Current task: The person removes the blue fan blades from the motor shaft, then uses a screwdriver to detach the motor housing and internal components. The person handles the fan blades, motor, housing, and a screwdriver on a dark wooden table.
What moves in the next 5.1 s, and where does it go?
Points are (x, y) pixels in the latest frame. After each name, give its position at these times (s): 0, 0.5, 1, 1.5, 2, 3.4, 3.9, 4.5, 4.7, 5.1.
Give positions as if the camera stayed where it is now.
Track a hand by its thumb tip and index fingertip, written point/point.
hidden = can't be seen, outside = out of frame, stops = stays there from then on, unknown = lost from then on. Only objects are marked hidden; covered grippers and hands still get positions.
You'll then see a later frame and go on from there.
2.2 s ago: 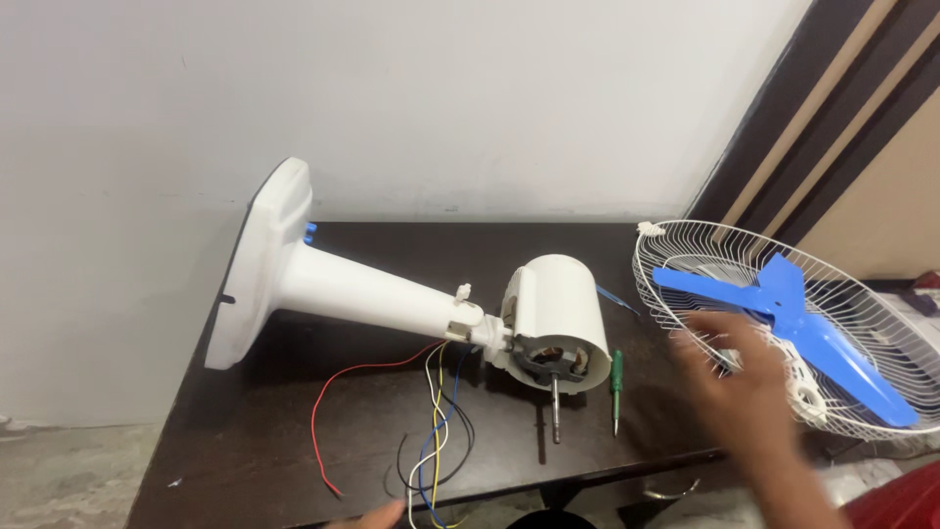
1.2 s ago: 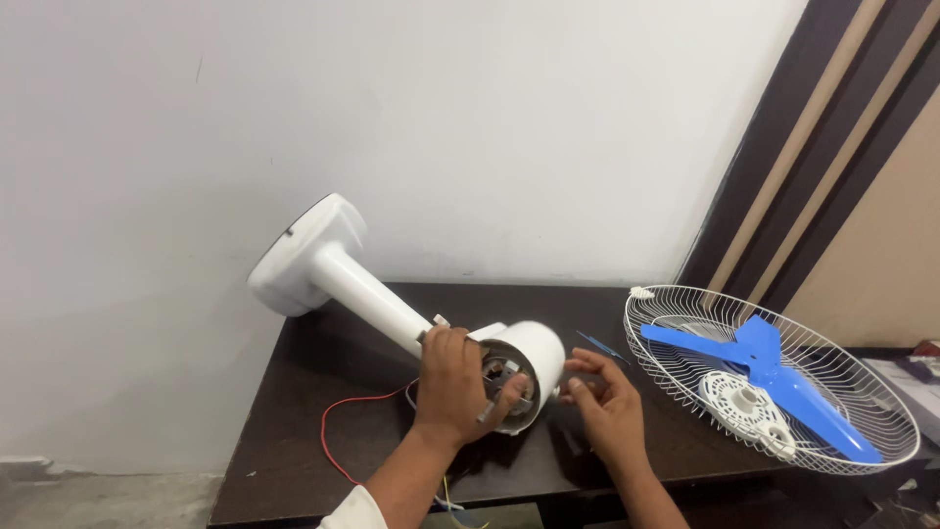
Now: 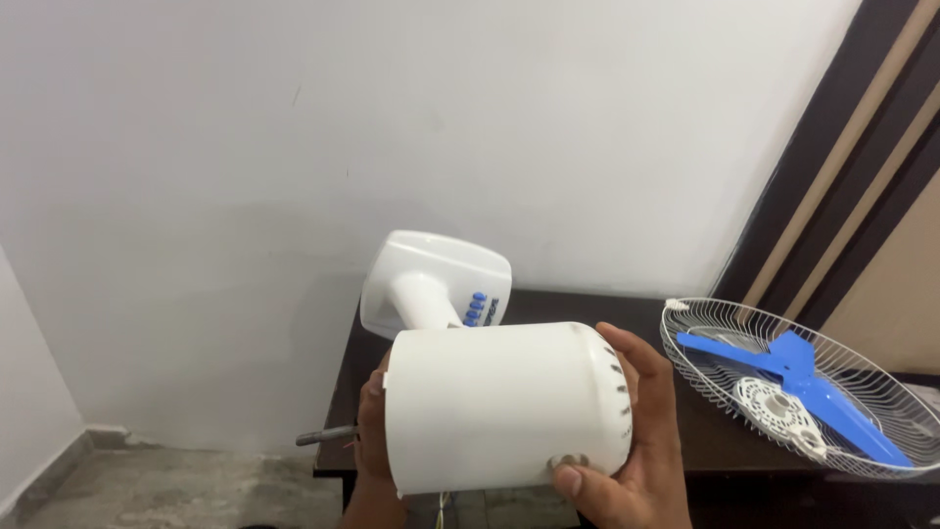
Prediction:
white fan stand with motor: (429, 309) (426, 316) (420, 307) (424, 306) (429, 304) (372, 376) outside outside outside outside
white cylindrical motor housing: (507, 407) (588, 418) (782, 359) (736, 327) (713, 332) stops
left hand: (389, 370)/(442, 347) (333, 374)/(409, 346) (334, 370)/(405, 347) (345, 367)/(414, 345) (349, 372)/(421, 359) (512, 506)/(511, 452) outside outside outside outside
right hand: (544, 454)/(604, 328) (620, 478)/(678, 354) (775, 366)/(883, 351) (729, 332)/(800, 297) (734, 314)/(775, 295) outside/(528, 498) outside outside outside outside

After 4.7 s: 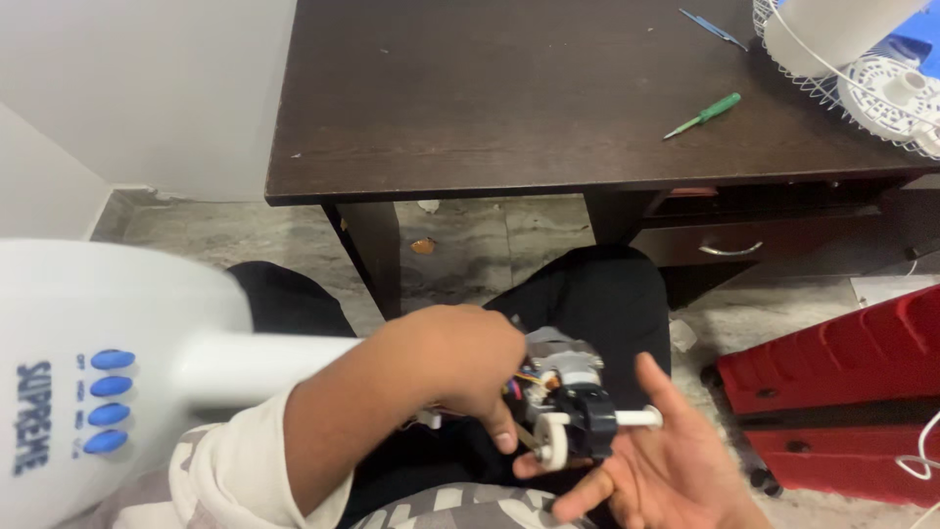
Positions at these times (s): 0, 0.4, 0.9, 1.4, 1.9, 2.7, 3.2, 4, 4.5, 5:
white fan stand with motor: (279, 367) (254, 377) (243, 367) (239, 366) (239, 365) (233, 362) (244, 362) (201, 375) (398, 301) (453, 274)
green-handled screwdriver: (705, 115) (705, 115) (705, 115) (705, 115) (720, 123) (573, 310) (534, 349) (620, 351) (623, 319) (627, 274)
left hand: (498, 457)/(471, 390) (478, 436)/(443, 390) (431, 393)/(460, 338) (408, 383)/(441, 339) (407, 382)/(439, 335) (402, 383)/(439, 326) (406, 387)/(430, 348) (386, 294)/(463, 180) (446, 247)/(470, 182) (480, 172)/(469, 162)
right hand: (643, 353)/(527, 416) (590, 356)/(502, 430) (578, 340)/(512, 384) (691, 138)/(687, 100) (701, 148)/(692, 135) (580, 319)/(574, 314) (530, 356)/(524, 329) (577, 338)/(611, 303) unknown

